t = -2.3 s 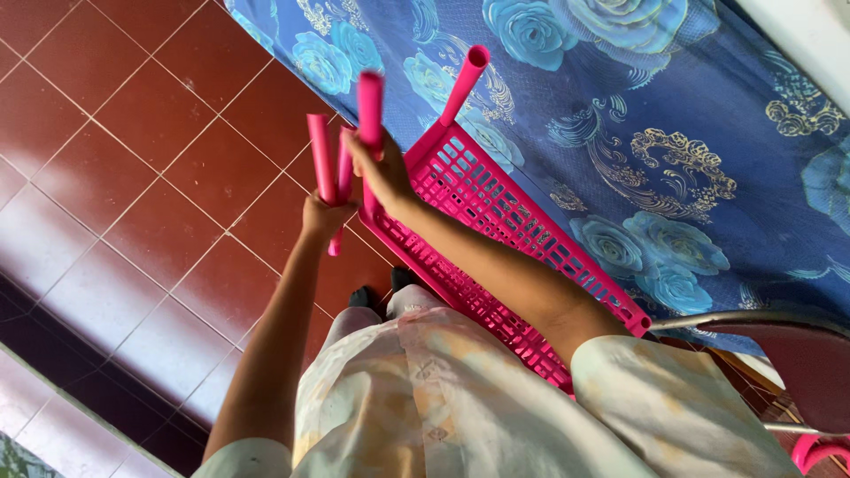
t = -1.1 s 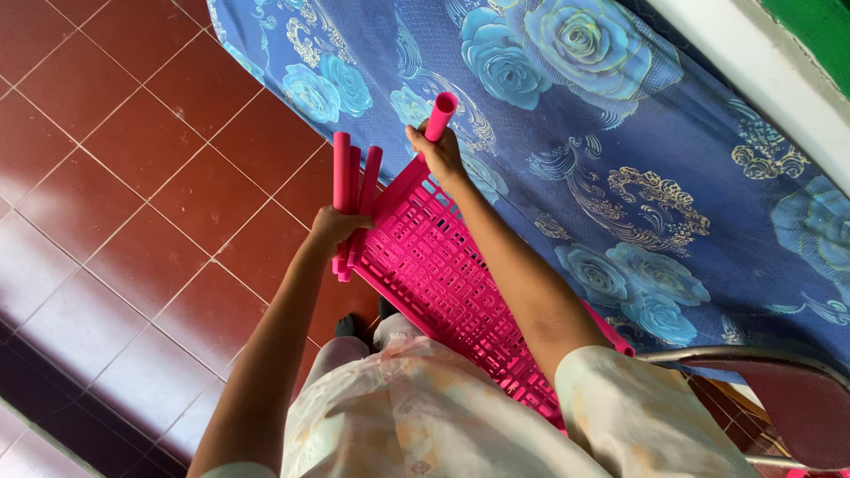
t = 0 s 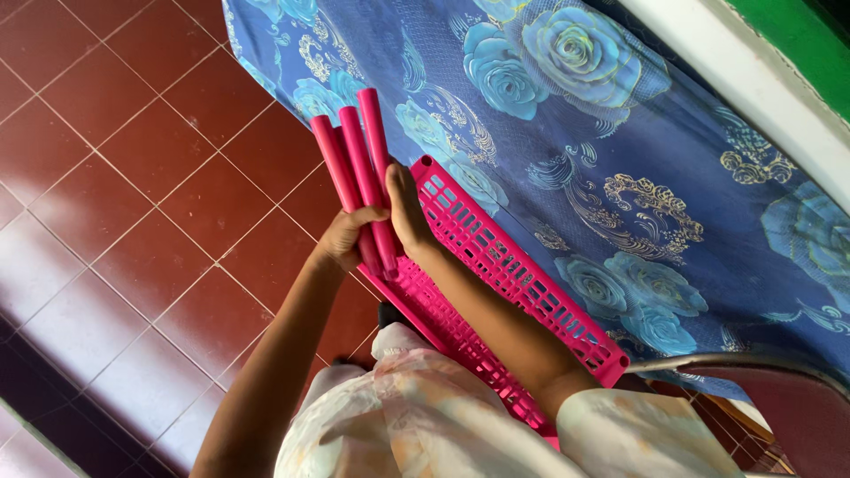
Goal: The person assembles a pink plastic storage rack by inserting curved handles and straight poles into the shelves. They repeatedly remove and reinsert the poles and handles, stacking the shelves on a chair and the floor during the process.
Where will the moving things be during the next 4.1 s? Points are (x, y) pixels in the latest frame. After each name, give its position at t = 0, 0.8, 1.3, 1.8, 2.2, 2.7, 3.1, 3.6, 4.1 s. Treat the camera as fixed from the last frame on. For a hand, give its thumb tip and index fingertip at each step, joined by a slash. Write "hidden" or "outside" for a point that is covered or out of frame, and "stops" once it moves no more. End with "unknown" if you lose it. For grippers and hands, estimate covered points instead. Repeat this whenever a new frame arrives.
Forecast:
bundle of pink plastic poles: (363, 186) (435, 411) outside outside outside outside outside outside outside
left hand: (382, 212)/(385, 191) (398, 453)/(415, 351) outside outside outside outside outside outside outside
right hand: (395, 171)/(381, 159) (437, 382)/(496, 341) outside outside outside outside outside outside outside

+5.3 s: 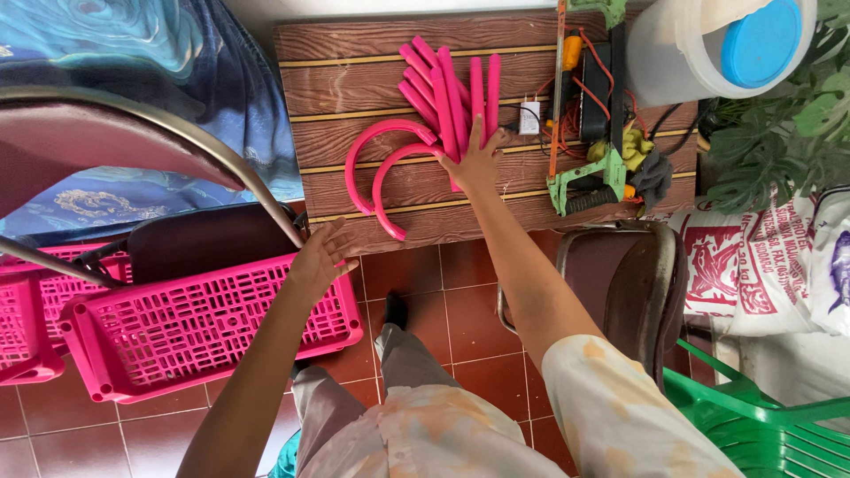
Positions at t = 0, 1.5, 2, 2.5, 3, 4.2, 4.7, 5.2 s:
bundle of pink plastic poles: (467, 117) (53, 169) stops
pink perforated shelf tray: (19, 325) (19, 325) (19, 325) (19, 325) (19, 325) outside outside outside
left hand: (327, 225)/(344, 222) outside outside outside outside outside outside outside
right hand: (438, 160)/(482, 115) (18, 471)/outside outside outside outside outside outside outside

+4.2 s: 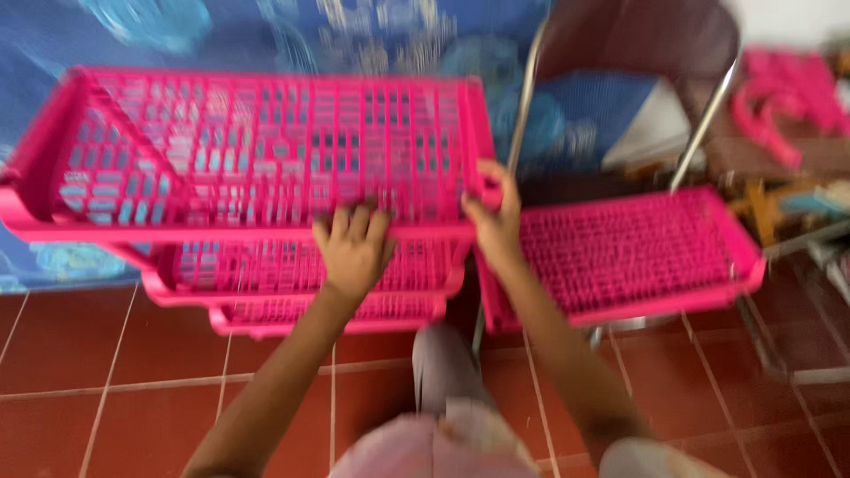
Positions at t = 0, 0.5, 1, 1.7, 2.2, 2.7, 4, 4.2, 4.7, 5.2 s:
pink perforated shelf tray: (272, 153) (269, 169) (261, 165) (279, 163) (288, 160) (285, 167) (248, 174) (256, 175) (270, 180) (238, 152)
left hand: (390, 237)/(385, 220) (390, 248)/(383, 223) (374, 242)/(375, 219) (451, 235)/(457, 193) (455, 224)/(488, 182) (443, 248)/(464, 197) (96, 258)/outside (70, 270)/(24, 226) (61, 235)/(55, 223) outside
right hand: (466, 205)/(480, 176) (465, 208)/(477, 175) (505, 214)/(499, 168) (456, 229)/(453, 202) (457, 222)/(476, 186) (506, 165)/(458, 174) (171, 306)/(97, 225) (150, 301)/(63, 243) (129, 255)/(67, 229) (67, 210)/(5, 183)

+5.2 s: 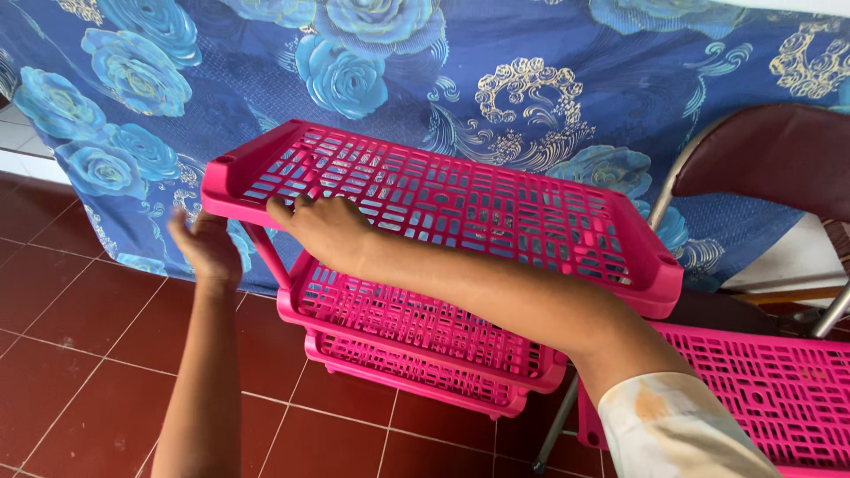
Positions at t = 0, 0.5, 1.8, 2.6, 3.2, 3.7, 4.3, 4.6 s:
pink perforated shelf tray: (441, 203) (431, 195) (435, 203) (807, 338) outside outside (846, 431) (843, 429)
left hand: (179, 209)/(224, 191) (211, 175)/(237, 163) (222, 198)/(240, 172) (580, 256)/(591, 255) outside/(831, 386) (790, 457)/(765, 387) (751, 450)/(715, 401) (763, 450)/(702, 381)
right hand: (308, 225)/(281, 196) (299, 223)/(265, 186) (626, 209)/(615, 193) outside outside outside outside outside

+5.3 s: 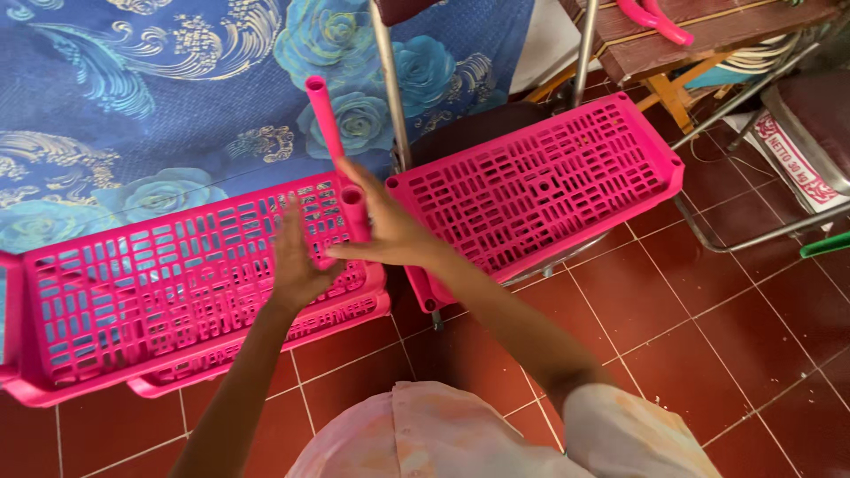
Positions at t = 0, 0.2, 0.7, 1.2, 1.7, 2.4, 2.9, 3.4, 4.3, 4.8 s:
pink plastic pole: (356, 223) (349, 210) (366, 221) (370, 166) (338, 134) (251, 201) (80, 319) outside (53, 365) (56, 366)
pink plastic pole: (327, 122) (327, 122) (327, 122) (327, 122) (298, 132) (224, 175) outside outside hidden hidden
left hand: (349, 258)/(295, 198) (358, 286)/(326, 234) (349, 289)/(326, 243) (333, 288)/(308, 243) (294, 270)/(245, 225) (188, 240)/(207, 201) (69, 330)/(55, 309) outside (5, 368)/outside outside
right hand: (336, 248)/(351, 162) (305, 203)/(313, 183) (330, 209)/(332, 225) (311, 165)/(330, 142) (288, 135)/(297, 130) (186, 165)/(194, 169) (42, 216)/(32, 200) outside outside outside

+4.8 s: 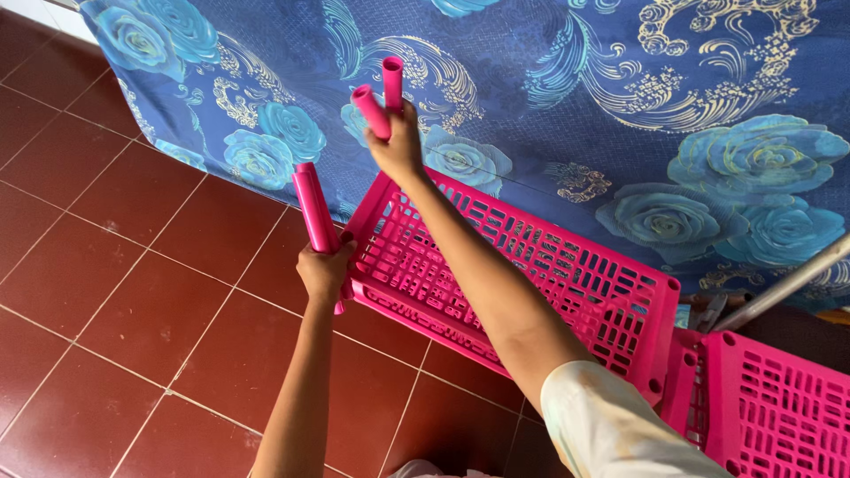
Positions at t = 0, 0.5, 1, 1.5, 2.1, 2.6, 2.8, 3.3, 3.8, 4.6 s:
pink plastic pole: (320, 231) (321, 233) (318, 231) (324, 232) (326, 232) (322, 239) (386, 256) (561, 376) (491, 375) (350, 396)
pink plastic pole: hidden hidden hidden hidden hidden (325, 212) (402, 230) hidden hidden hidden
pink plastic pole: (376, 119) (388, 122) (380, 127) (411, 115) (387, 110) (412, 212) (441, 261) (581, 379) (511, 381) (378, 406)
pink plastic pole: (393, 100) (394, 104) (389, 102) (394, 109) (378, 103) (389, 213) (423, 260) hidden hidden hidden
left hand: (352, 243)/(341, 245) (351, 244)/(341, 242) (347, 242)/(338, 241) (352, 245)/(339, 247) (354, 247)/(341, 245) (362, 242)/(356, 244) (426, 276)/(420, 258) (595, 420)/(579, 363) (506, 419)/(512, 371) (377, 425)/(382, 374)
right hand: (367, 128)/(375, 111) (388, 129)/(378, 127) (379, 124)/(390, 111) (387, 129)/(386, 110) (362, 109)/(365, 80) (385, 179)/(383, 178) (421, 223)/(413, 216) (588, 344)/(601, 284) (512, 414)/(509, 336) (366, 430)/(381, 338)

